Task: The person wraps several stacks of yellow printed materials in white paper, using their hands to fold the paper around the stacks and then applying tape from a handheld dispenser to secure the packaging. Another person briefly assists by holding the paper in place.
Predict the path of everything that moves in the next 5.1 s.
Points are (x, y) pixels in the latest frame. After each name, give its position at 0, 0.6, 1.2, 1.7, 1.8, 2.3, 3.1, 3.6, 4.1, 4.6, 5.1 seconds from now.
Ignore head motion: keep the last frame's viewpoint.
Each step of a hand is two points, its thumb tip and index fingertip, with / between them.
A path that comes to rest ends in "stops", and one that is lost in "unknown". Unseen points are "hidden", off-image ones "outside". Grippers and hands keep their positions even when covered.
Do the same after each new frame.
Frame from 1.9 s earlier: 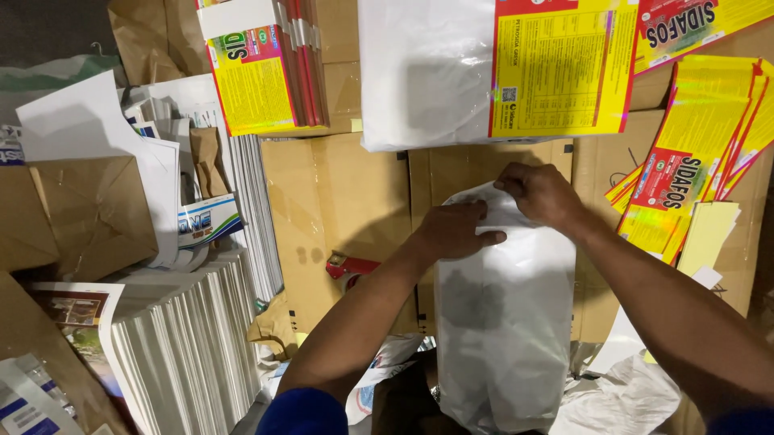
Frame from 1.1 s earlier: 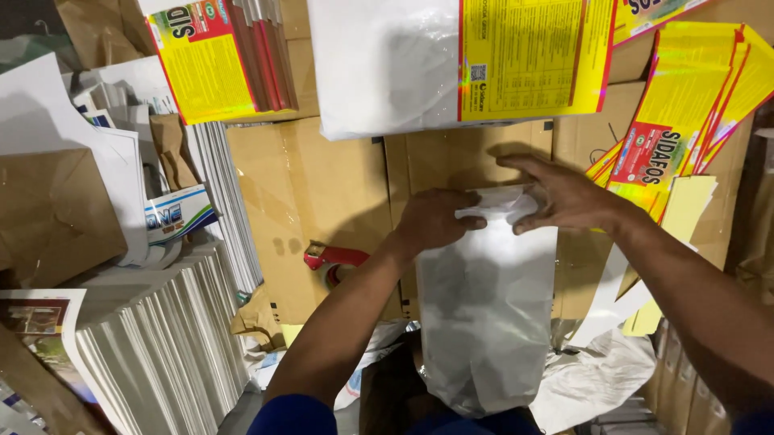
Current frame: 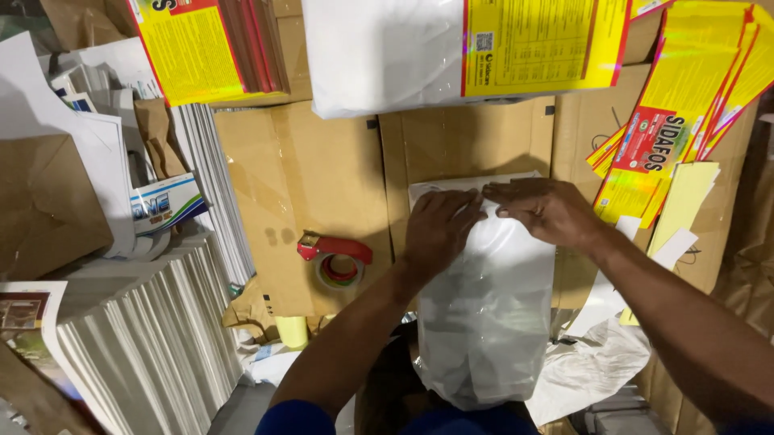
white paper-wrapped package of yellow labels: (484, 294) (512, 289) (520, 274) (510, 289) (508, 292) (507, 296) (506, 303) (500, 306) (487, 295) stops
red handheld tape dispenser: (336, 260) (336, 260) (350, 256) (532, 170) (528, 170) (518, 217) (518, 299) (571, 333) (506, 296) (514, 213) (517, 152)
left hand: (481, 221)/(478, 201) (478, 246)/(476, 221) (496, 232)/(490, 212) (485, 251)/(474, 218) (484, 251)/(471, 218) (480, 256)/(472, 228) (499, 263)/(505, 213) (472, 276)/(488, 254) (432, 259)/(469, 268) (339, 222)/(346, 221) (386, 250)/(390, 255)
right hand: (502, 221)/(490, 212) (404, 230)/(396, 210) (367, 249)/(359, 222) (543, 157)/(525, 147) (534, 151)/(520, 153) (527, 211)/(517, 198) (499, 291)/(508, 276) (567, 321)/(524, 291) (557, 304)/(497, 280) (544, 234)/(495, 195) (552, 140)/(499, 125)

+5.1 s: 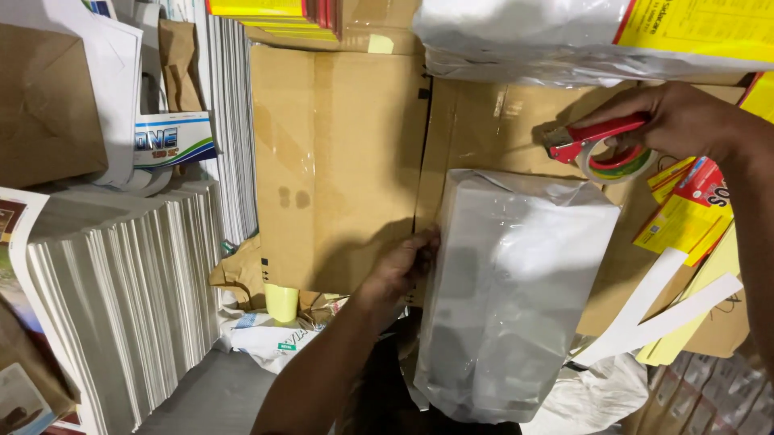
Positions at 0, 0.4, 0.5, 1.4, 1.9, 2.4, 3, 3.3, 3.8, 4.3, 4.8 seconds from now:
white paper-wrapped package of yellow labels: (514, 294) (503, 305) (504, 304) (590, 328) (590, 328) (590, 328) (531, 338) (533, 357) (586, 364) (568, 339) outside
red handheld tape dispenser: (602, 147) (617, 170) (645, 182) (655, 289) (664, 298) (660, 285) (691, 291) stops
left hand: (429, 228)/(431, 234) (441, 230)/(442, 250) (441, 232)/(443, 254) (599, 286)/(599, 270) (575, 316)/(572, 305) (484, 301)/(482, 253) (455, 307)/(444, 239) (462, 287)/(457, 238) (449, 262)/(497, 277) (451, 260)/(498, 268) (515, 397)/(451, 348)
right hand: (639, 143)/(585, 118) (624, 184)/(593, 150) (640, 199)/(618, 160) (650, 287)/(618, 259) (648, 288)/(625, 273) (650, 307)/(676, 286) (638, 330)/(604, 279) (669, 301)/(640, 263) (657, 326)/(632, 292) (640, 294)/(613, 262) outside/(730, 430)

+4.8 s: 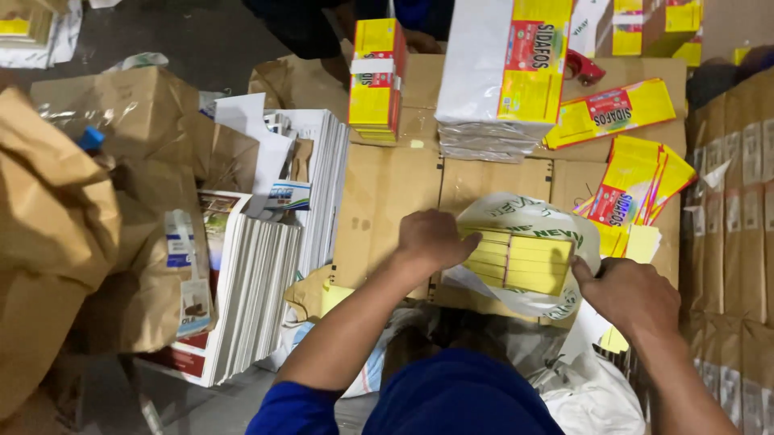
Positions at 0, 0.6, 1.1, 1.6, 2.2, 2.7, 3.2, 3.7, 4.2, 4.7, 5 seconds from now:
left hand: (477, 232)/(451, 234) (440, 251)/(440, 248) (431, 206)/(441, 211) (422, 218)/(452, 197) (453, 294)/(466, 253) (460, 284)/(490, 261) (462, 286)/(489, 257) (471, 294)/(497, 262) (485, 300)/(503, 263) (476, 241)/(460, 191) (482, 242)/(488, 220)
right hand: (572, 267)/(604, 284) (619, 278)/(638, 296) (657, 239)/(634, 235) (593, 229)/(583, 204) (581, 305)/(576, 267) (557, 300)/(539, 266) (554, 302)/(535, 288) (545, 302)/(525, 271) (550, 301)/(554, 247) (555, 241)/(557, 192) (547, 245)/(534, 227)

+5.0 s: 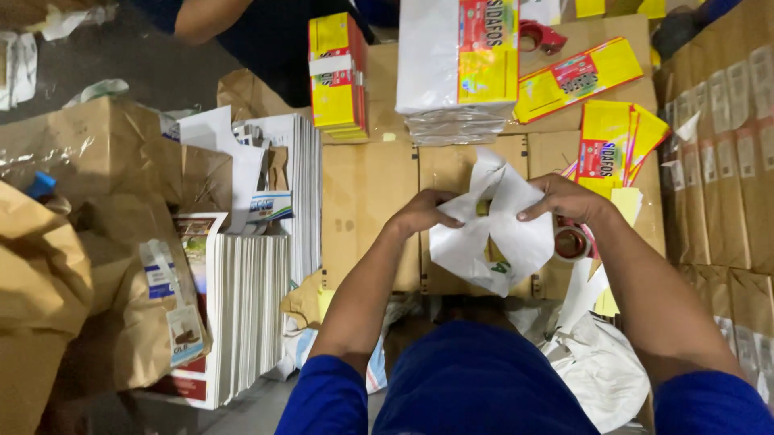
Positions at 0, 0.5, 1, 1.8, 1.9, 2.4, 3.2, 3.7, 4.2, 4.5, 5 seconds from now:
white paper-wrapped package of yellow labels: (491, 226) (486, 229) (487, 238) (486, 232) (487, 232) (488, 226) (484, 210) (485, 209) (491, 219) (492, 220) (490, 231)
left hand: (456, 226)/(461, 203) (461, 227)/(463, 201) (463, 220)/(459, 208) (462, 218)/(450, 188) (446, 223)/(431, 182) (451, 276)/(461, 247) (468, 252)/(468, 236) (478, 244)/(470, 229) (443, 252)/(449, 232) (458, 211)/(455, 190) (459, 221)/(467, 203)
right hand: (519, 220)/(506, 203) (497, 201)/(479, 145) (508, 177)/(509, 149) (526, 208)/(532, 165) (560, 214)/(559, 180) (527, 264)/(504, 251) (512, 247)/(510, 231) (510, 244)/(510, 231) (538, 240)/(532, 224) (518, 204)/(517, 171) (509, 219)/(516, 214)

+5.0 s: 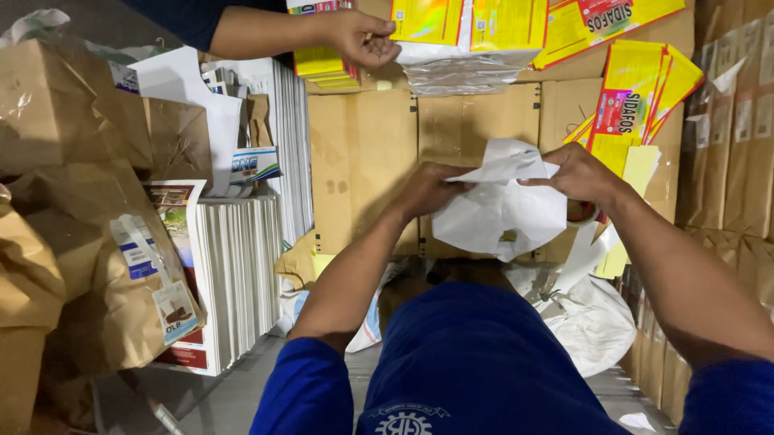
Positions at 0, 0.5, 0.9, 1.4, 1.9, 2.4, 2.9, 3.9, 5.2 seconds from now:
white paper-wrapped package of yellow labels: (501, 202) (495, 217) (496, 194) (492, 188) (500, 213) (493, 217) (497, 213) (490, 207) (497, 204)
left hand: (467, 191)/(476, 171) (455, 200)/(483, 179) (459, 208)/(488, 190) (453, 225)/(483, 199) (456, 255)/(483, 228) (462, 250)/(481, 227) (467, 254)/(481, 226) (472, 241)/(476, 223) (487, 201)/(473, 191)
right hand: (522, 189)/(529, 182) (551, 199)/(513, 175) (530, 187)/(506, 177) (538, 200)/(501, 181) (543, 257)/(501, 225) (525, 257)/(501, 236) (537, 239)/(513, 228) (524, 231)/(517, 214) (498, 200)/(513, 183)

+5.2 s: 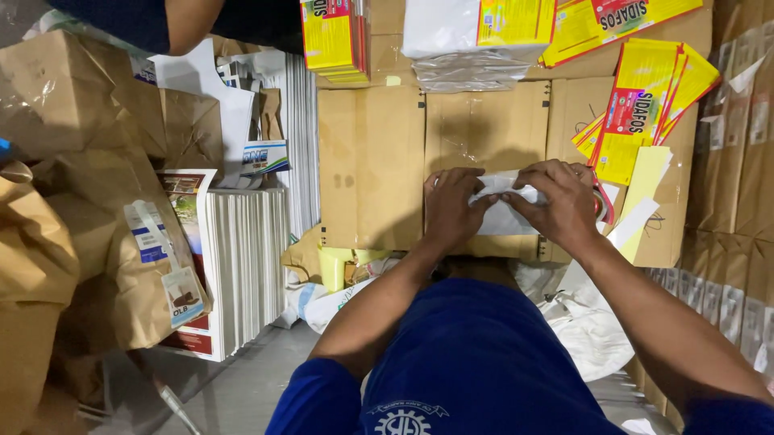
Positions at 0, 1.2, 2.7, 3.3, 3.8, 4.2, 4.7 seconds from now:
white paper-wrapped package of yellow labels: (505, 203) (504, 201) (496, 234) (506, 219) (492, 234) (495, 223) (492, 224)
left hand: (495, 200)/(482, 189) (485, 195)/(463, 166) (482, 291)/(464, 269) (504, 178)/(487, 164) (514, 225)/(521, 211) (525, 234)/(525, 211) (522, 298)/(523, 239)
right hand: (506, 199)/(522, 183) (503, 182)/(517, 174) (505, 284)/(510, 257) (522, 196)/(532, 200) (536, 217)/(534, 232) (535, 235)/(538, 225) (533, 265)/(510, 252)

